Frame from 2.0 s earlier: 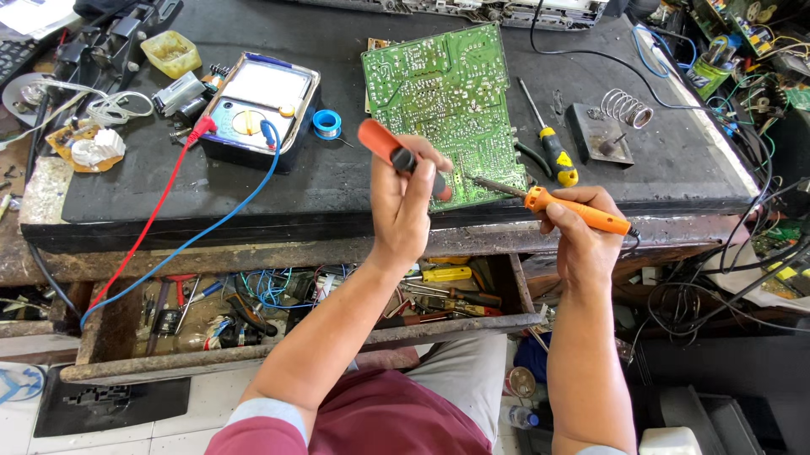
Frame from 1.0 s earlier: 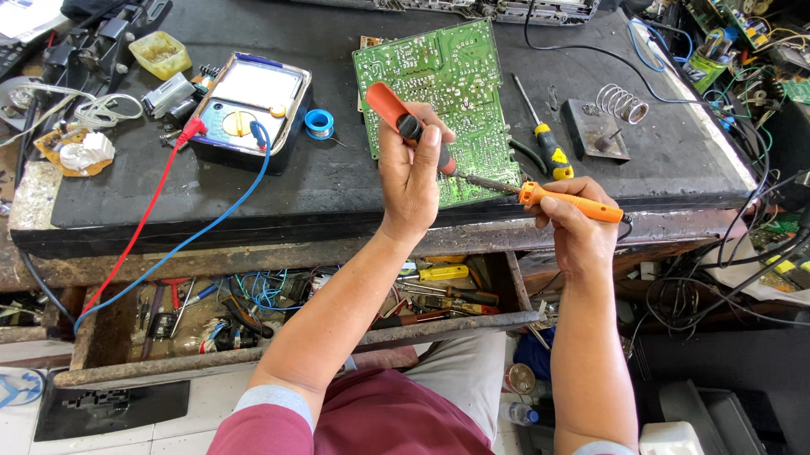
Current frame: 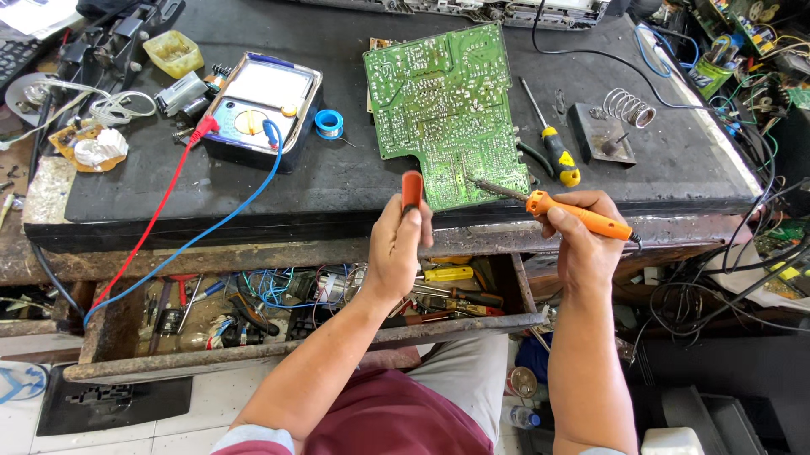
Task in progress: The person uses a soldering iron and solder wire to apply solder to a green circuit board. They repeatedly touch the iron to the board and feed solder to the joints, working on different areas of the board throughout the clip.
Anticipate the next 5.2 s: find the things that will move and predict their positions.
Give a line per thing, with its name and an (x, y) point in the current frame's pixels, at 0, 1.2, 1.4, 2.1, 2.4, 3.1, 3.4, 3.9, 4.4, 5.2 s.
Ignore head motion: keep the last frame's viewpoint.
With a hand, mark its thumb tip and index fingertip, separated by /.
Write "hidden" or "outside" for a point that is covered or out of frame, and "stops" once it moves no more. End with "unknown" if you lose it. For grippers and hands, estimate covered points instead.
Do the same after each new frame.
orange soldering iron: (563, 211) (565, 201) (565, 202) (596, 208) (571, 214) (564, 210) (564, 208) (565, 204) (564, 203) (583, 216)
red and black desoldering pump: (411, 202) (429, 124) (429, 123) (439, 143) (451, 230) (408, 158) (411, 148) (418, 135) (421, 129) (453, 227)
left hand: (417, 213)/(432, 220) (453, 133)/(450, 119) (454, 131)/(452, 116) (467, 163)/(477, 148) (448, 239)/(455, 271) (432, 166)/(436, 159) (434, 151)/(435, 142) (444, 142)/(441, 124) (445, 132)/(444, 114) (453, 236)/(461, 252)
right hand: (551, 210)/(560, 201) (554, 202)/(560, 189) (555, 202)/(559, 190) (594, 210)/(601, 201) (558, 214)/(568, 202) (550, 208)/(560, 198) (550, 207)/(560, 196) (554, 205)/(558, 194) (555, 203)/(559, 192) (574, 218)/(584, 204)

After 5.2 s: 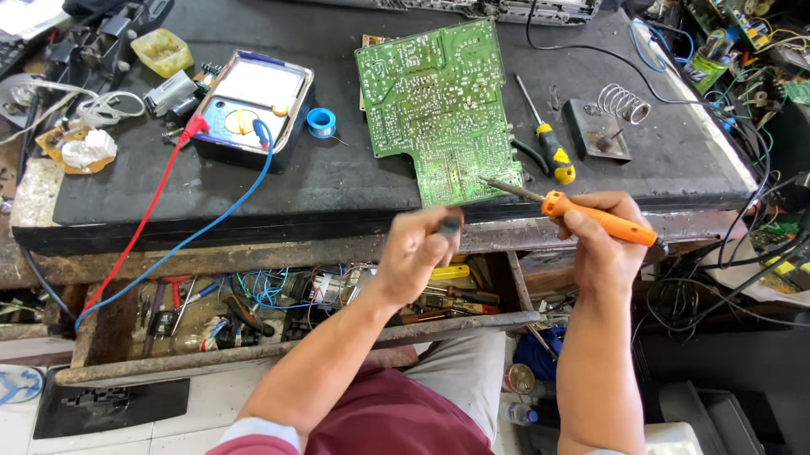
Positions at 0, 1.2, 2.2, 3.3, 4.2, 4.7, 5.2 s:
orange soldering iron: (578, 214) (558, 209) (559, 206) (562, 218) (558, 214) stops
red and black desoldering pump: (448, 226) (407, 130) (411, 131) (418, 227) (420, 140) (420, 138) (420, 132)
left hand: (448, 235)/(456, 251) (436, 135)/(433, 115) (438, 137)/(435, 117) (419, 241)/(432, 254) (445, 149)/(447, 135) (443, 146)/(445, 132) (446, 139)/(447, 126)
right hand: (570, 215)/(579, 201) (546, 208)/(555, 197) (546, 208)/(553, 194) (551, 218)/(560, 205) (546, 212)/(556, 202) stops

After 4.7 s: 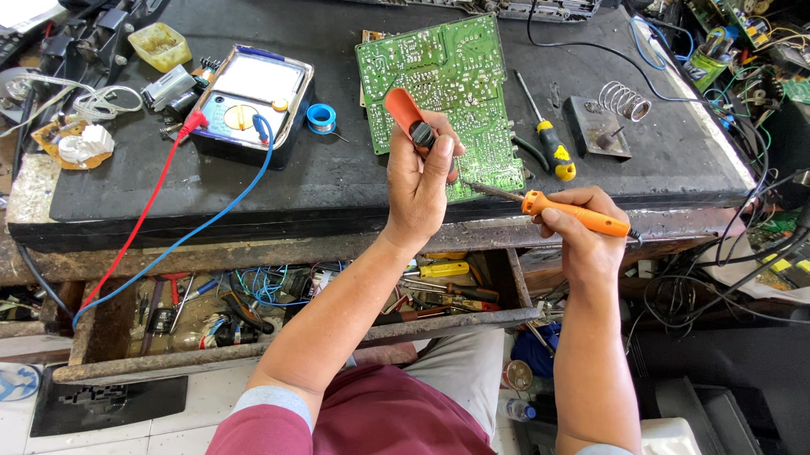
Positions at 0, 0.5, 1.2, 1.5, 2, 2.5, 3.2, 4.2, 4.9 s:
red and black desoldering pump: (421, 134) (422, 128) (455, 250) (420, 233) (411, 166) (417, 137) (417, 132) (438, 216) (401, 179)
left hand: (445, 142)/(446, 128) (448, 135)/(449, 122) (452, 255)/(447, 281) (425, 247)/(431, 258) (435, 179)/(441, 168) (440, 146)/(441, 132) (441, 139)/(441, 120) (445, 238)/(449, 242) (426, 188)/(436, 180)

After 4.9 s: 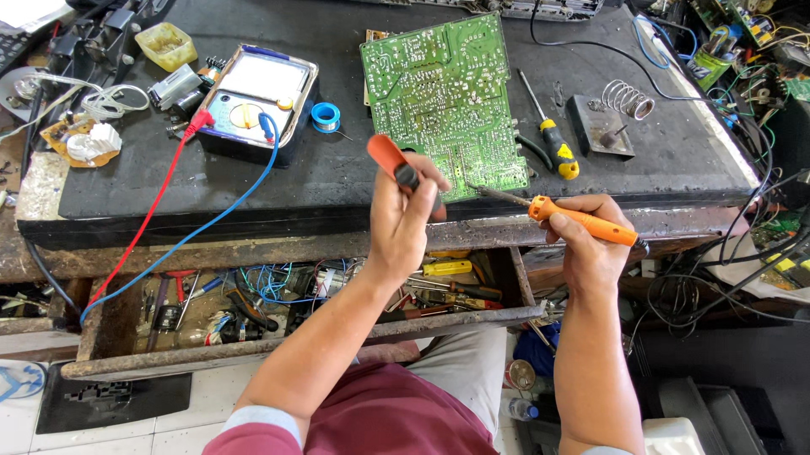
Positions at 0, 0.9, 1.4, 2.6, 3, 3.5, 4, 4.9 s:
orange soldering iron: (564, 217) (565, 210) (565, 204) (566, 217) (563, 216) (564, 212) (564, 211) (597, 210)
red and black desoldering pump: (406, 176) (422, 139) (427, 135) (417, 211) (429, 148) (436, 139) (436, 140) (480, 147)
left hand: (432, 185)/(441, 177) (449, 148)/(449, 132) (454, 142)/(455, 128) (421, 227)/(436, 231) (451, 161)/(456, 151) (458, 150)/(457, 133) (459, 149)/(458, 133) (493, 169)/(505, 140)
right hand: (554, 216)/(564, 204) (555, 210)/(562, 201) (557, 204)/(562, 193) (556, 213)/(565, 204) (553, 214)/(562, 202) (555, 212)/(561, 201) (555, 214)/(561, 200) (592, 213)/(598, 204)

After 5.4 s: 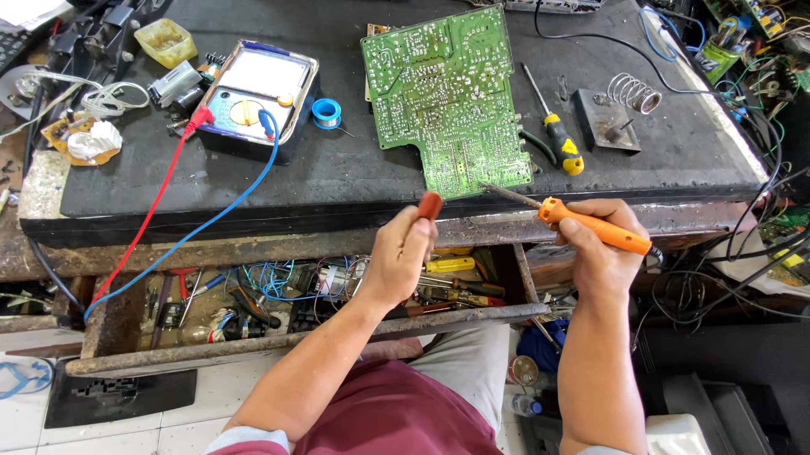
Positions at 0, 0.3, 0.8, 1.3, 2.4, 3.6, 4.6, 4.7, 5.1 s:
orange soldering iron: (575, 221) (564, 230) (592, 205) (575, 176) (620, 222) (535, 257) (541, 256) (542, 255) (550, 254)
red and black desoldering pump: (427, 215) (411, 183) (415, 169) (386, 28) (380, 120) stops
green circuit board: (447, 97) (447, 97) (447, 97) (458, 93) (472, 109) stops
left hand: (424, 224)/(439, 239) (432, 199)/(434, 188) (426, 190)/(418, 173) (387, 62)/(381, 44) (403, 157)/(370, 95) stops
right hand: (565, 220)/(578, 204) (551, 228)/(569, 211) (574, 214)/(593, 189) (520, 185)/(570, 162) (605, 218)/(632, 209) (525, 246)/(541, 250) (526, 250)/(547, 243) (526, 252)/(546, 243) (543, 252)/(554, 240)

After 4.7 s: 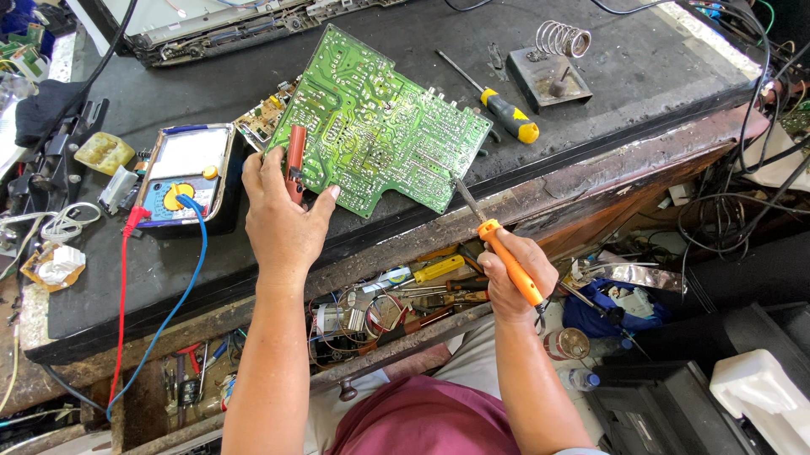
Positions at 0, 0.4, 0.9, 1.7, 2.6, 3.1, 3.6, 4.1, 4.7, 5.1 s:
orange soldering iron: (500, 248) (509, 244) (520, 241) (518, 241) (522, 243) (512, 239) (505, 241) (547, 224) (535, 239) (531, 235)
red and black desoldering pump: (295, 164) (293, 165) (293, 165) (295, 165) (295, 164) (295, 165) (294, 166) (297, 165) (286, 139) (325, 172)
left hand: (333, 190)/(280, 149) (332, 191)/(278, 149) (334, 191)/(280, 149) (335, 193)/(280, 150) (334, 191)/(279, 150) (334, 192)/(279, 149) (337, 191)/(281, 152) (335, 193)/(274, 146) (316, 173)/(269, 121) (355, 215)/(315, 174)
right hand: (482, 250)/(502, 233) (499, 245)/(511, 227) (509, 238)/(524, 229) (507, 235)/(522, 228) (503, 248)/(516, 237) (498, 244)/(496, 237) (496, 240)/(491, 241) (526, 223)/(545, 214) (521, 234)/(544, 226) (517, 231)/(537, 225)

